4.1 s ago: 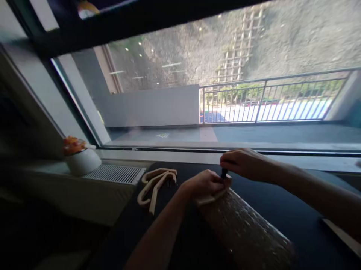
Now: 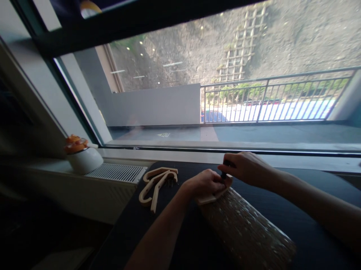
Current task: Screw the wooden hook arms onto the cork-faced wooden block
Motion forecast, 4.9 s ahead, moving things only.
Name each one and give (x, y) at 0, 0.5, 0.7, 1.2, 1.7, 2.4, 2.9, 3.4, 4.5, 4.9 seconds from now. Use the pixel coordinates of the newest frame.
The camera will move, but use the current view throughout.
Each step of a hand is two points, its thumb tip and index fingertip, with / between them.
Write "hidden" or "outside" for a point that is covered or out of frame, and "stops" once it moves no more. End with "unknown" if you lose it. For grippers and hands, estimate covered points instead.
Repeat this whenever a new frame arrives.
black-handled screwdriver: (225, 172) (225, 173) (225, 172) (225, 172) (223, 174) (226, 168) (224, 163) (227, 167) stops
left hand: (226, 189)/(226, 192) (227, 188)/(227, 192) (227, 187)/(225, 192) (227, 188)/(225, 193) (227, 188)/(226, 192) (228, 181)/(226, 182) (227, 180)/(226, 181) (230, 177)/(226, 174) (230, 179)/(230, 179) (230, 179)/(229, 177)
right hand: (220, 166)/(231, 171) (223, 166)/(229, 170) (220, 164)/(231, 168) (219, 162)/(230, 167) (219, 163)/(226, 165) (228, 163)/(222, 165) (222, 163)/(224, 166) (228, 159)/(232, 164) (225, 164)/(228, 165) (227, 161)/(230, 166)

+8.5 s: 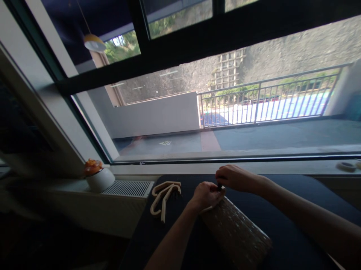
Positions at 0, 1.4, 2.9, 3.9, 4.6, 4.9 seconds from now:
curved wooden hook arm: (214, 205) (215, 204) (218, 200) stops
left hand: (223, 193)/(221, 196) (223, 194)/(220, 200) (219, 202)/(217, 201) stops

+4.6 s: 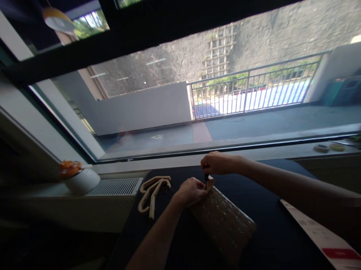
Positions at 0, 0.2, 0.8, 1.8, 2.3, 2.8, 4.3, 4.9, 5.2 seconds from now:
black-handled screwdriver: (206, 176) (208, 176) (228, 179) (230, 177) (230, 177) (230, 178) (230, 180) (226, 181) (225, 180)
curved wooden hook arm: (208, 188) (208, 189) (228, 190) (229, 190) (230, 190) (230, 190) (227, 192) (226, 192) (223, 193)
left hand: (207, 193)/(206, 190) (207, 193)/(206, 191) (229, 192)/(225, 194) (229, 194)/(225, 196) (229, 193)/(225, 196) (229, 193)/(225, 196) (230, 193)/(226, 194) (228, 194)/(225, 195) (222, 203)/(219, 192)
right hand: (205, 172)/(204, 172) (205, 172)/(207, 171) (229, 174)/(227, 176) (228, 173)/(228, 171) (227, 172)/(230, 172) (227, 171)/(230, 174) (231, 178)/(229, 177) (223, 174)/(225, 174) (221, 171)/(225, 174)

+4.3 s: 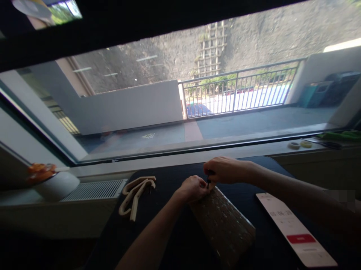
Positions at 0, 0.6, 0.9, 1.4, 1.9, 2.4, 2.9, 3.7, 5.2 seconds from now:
black-handled screwdriver: (209, 178) (205, 179) (205, 179) (205, 178) (206, 176) (206, 171) (208, 177) stops
left hand: (210, 191)/(207, 192) (208, 191)/(206, 193) (202, 201)/(200, 190) (198, 201)/(201, 194) stops
right hand: (210, 176)/(208, 175) (202, 172)/(205, 172) (202, 169)/(206, 172) (203, 173)/(207, 173) (207, 173)/(207, 171) (202, 173)/(207, 170) (204, 171)/(209, 170) (206, 177)/(208, 176) (206, 178)/(208, 176)

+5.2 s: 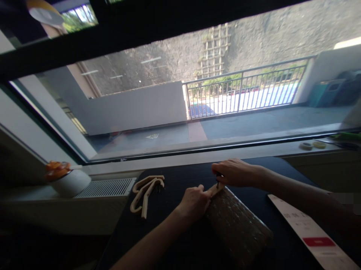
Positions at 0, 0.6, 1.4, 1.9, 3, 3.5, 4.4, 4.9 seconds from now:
black-handled screwdriver: (218, 177) (219, 178) (224, 170) (239, 174) (238, 181) (236, 194) (221, 163) (222, 150)
cork-faced wooden block: (237, 224) (237, 224) (237, 224) (237, 223) (238, 224) (245, 229) (195, 190) (193, 193)
curved wooden hook arm: (214, 191) (215, 190) (215, 192) (212, 193) (213, 196) (217, 198) (206, 178) (198, 184)
left hand: (210, 201)/(211, 195) (210, 201)/(211, 195) (211, 202)/(208, 184) (208, 206)/(200, 188) (214, 212)/(207, 196) (212, 214)/(207, 204) (194, 188)/(188, 168) (191, 195)/(187, 172)
right hand: (218, 177)/(219, 176) (219, 175)/(220, 174) (218, 165)/(226, 168) (234, 160)/(237, 165) (235, 184)/(229, 180) (230, 197)/(236, 200) (220, 157)/(227, 165) (207, 161)/(213, 166)

